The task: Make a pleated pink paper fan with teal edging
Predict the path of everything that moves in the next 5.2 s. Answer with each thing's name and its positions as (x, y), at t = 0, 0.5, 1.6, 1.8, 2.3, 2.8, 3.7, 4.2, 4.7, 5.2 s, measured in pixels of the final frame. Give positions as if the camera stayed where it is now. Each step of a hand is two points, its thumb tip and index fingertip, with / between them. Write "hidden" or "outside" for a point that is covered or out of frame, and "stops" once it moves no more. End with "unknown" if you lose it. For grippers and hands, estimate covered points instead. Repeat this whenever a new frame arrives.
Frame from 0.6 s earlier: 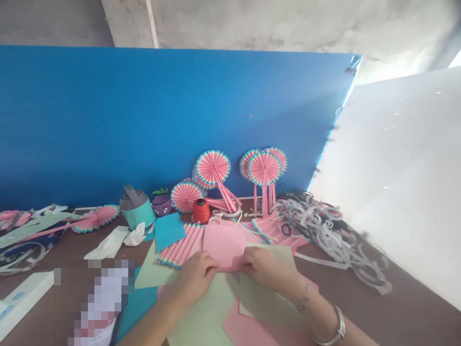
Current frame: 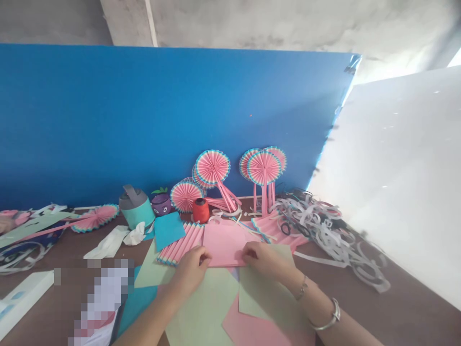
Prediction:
pink paper sheet with teal edging: (225, 245) (224, 245) (225, 242) (226, 242) (226, 241) (226, 241) (226, 243) (226, 243) (229, 241) (208, 234)
left hand: (207, 259)/(212, 262) (206, 260)/(211, 261) (210, 285)/(229, 263) (208, 287)/(229, 262) (209, 288)/(228, 262) (211, 289)/(228, 263) (220, 288)/(229, 265) (218, 291)/(228, 265) (223, 274)/(213, 248) (214, 255)/(213, 256)
right hand: (248, 257)/(246, 261) (248, 257)/(247, 260) (252, 258)/(248, 263) (250, 257)/(248, 265) (249, 256)/(251, 267) (250, 258)/(250, 267) (252, 260)/(254, 267) (240, 288)/(234, 279) (244, 269)/(240, 273) (228, 266)/(220, 268)

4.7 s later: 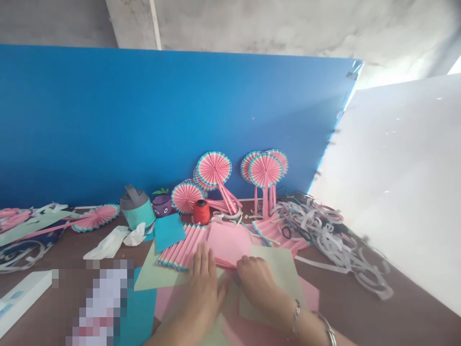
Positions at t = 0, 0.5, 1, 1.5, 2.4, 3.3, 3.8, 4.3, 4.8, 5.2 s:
pink paper sheet with teal edging: (229, 244) (208, 237) (220, 239) (224, 246) (224, 246) (224, 247) (224, 246) (223, 234) (221, 240) (225, 246)
left hand: (223, 278)/(213, 251) (214, 258)/(213, 259) (214, 260)/(219, 267) (212, 265)/(217, 273) (206, 259)/(210, 261) (208, 263)/(218, 269) (208, 277)/(218, 273) (209, 258)/(217, 260) (206, 253)/(209, 253) (218, 261)/(223, 266)
right hand: (244, 273)/(239, 276) (228, 269)/(220, 271) (234, 263)/(228, 257) (242, 263)/(238, 272) (241, 253)/(250, 265) (245, 256)/(246, 261) (245, 270)/(240, 274) (243, 253)/(236, 256) (238, 275)/(224, 268) (240, 260)/(237, 263)

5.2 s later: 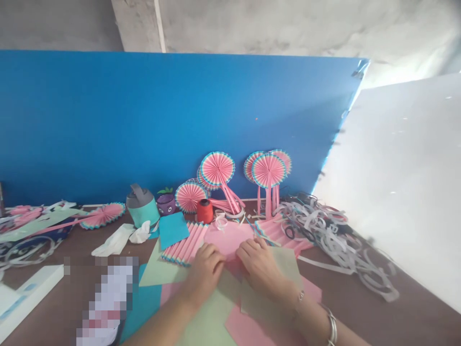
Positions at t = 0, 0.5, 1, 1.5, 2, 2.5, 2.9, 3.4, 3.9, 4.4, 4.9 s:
pink paper sheet with teal edging: (228, 245) (228, 248) (228, 247) (228, 248) (228, 247) (228, 248) (230, 232) (231, 236) (227, 247) stops
left hand: (222, 259)/(226, 265) (215, 262)/(221, 266) (212, 257)/(216, 261) (211, 258)/(216, 261) (213, 260)/(224, 259) (207, 270)/(215, 277) (211, 250)/(214, 251) (218, 255)/(218, 257) (222, 263)/(227, 267) (217, 261)/(221, 269) (210, 257)/(215, 260)
right hand: (243, 259)/(240, 262) (249, 257)/(241, 259) (246, 252)/(248, 261) (247, 251)/(249, 261) (249, 253)/(245, 254) (249, 266)/(246, 271) (249, 251)/(244, 255) (232, 269)/(223, 268) (240, 260)/(238, 262) (252, 257)/(245, 260) (249, 251)/(245, 257)

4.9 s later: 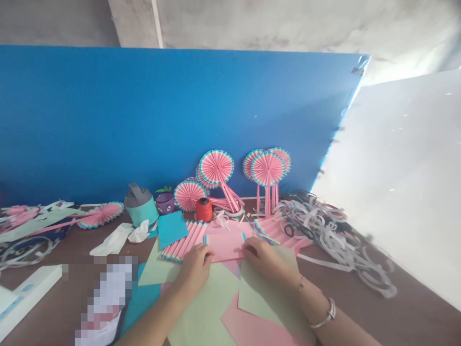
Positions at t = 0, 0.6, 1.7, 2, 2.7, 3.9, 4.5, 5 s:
left hand: (210, 256)/(214, 259) (207, 255)/(211, 258) (207, 254)/(213, 259) (207, 254)/(213, 258) (206, 271)/(219, 270) (208, 249)/(216, 235) (214, 260)/(218, 267) (211, 255)/(215, 257)
right hand: (248, 250)/(245, 255) (248, 248)/(247, 255) (249, 248)/(248, 254) (249, 248)/(248, 254) (245, 264)/(242, 268) (240, 267)/(227, 262) (248, 258)/(242, 263) (251, 251)/(247, 254)

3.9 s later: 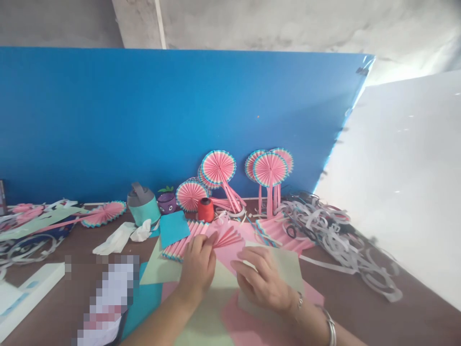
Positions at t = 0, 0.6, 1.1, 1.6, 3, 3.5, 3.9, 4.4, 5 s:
pink paper sheet with teal edging: (225, 237) (228, 249) stops
left hand: (210, 249)/(218, 236) (215, 260)/(220, 268) (212, 256)/(216, 257) (214, 260)/(215, 256) (210, 254)/(213, 258) (209, 252)/(211, 256) (210, 252)/(211, 255) (209, 252)/(211, 255) (215, 261)/(230, 258)
right hand: (241, 268)/(229, 263) (249, 259)/(243, 264) (253, 252)/(248, 255) unknown

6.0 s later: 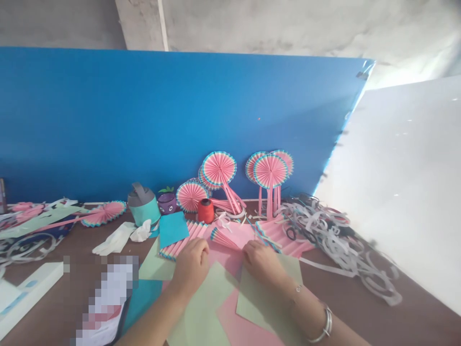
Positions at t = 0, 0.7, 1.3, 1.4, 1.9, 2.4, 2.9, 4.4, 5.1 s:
pink paper sheet with teal edging: (230, 237) (229, 239) (229, 252) (228, 252) (228, 252) (228, 251) (228, 252) (217, 237) (229, 252)
left hand: (200, 252)/(210, 255) (216, 250)/(221, 248) (219, 259)/(223, 263) (217, 259)/(221, 264) (212, 254)/(217, 257) (211, 253)/(216, 257) (212, 253)/(217, 258) (219, 249)/(220, 252) (218, 260)/(222, 265)
right hand: (249, 253)/(246, 259) (234, 265)/(226, 265) (243, 259)/(241, 266) (245, 259)/(238, 263) (249, 253)/(245, 259) (249, 253)/(247, 256) (248, 252)/(246, 258) (232, 263)/(225, 261) (246, 261)/(241, 265)

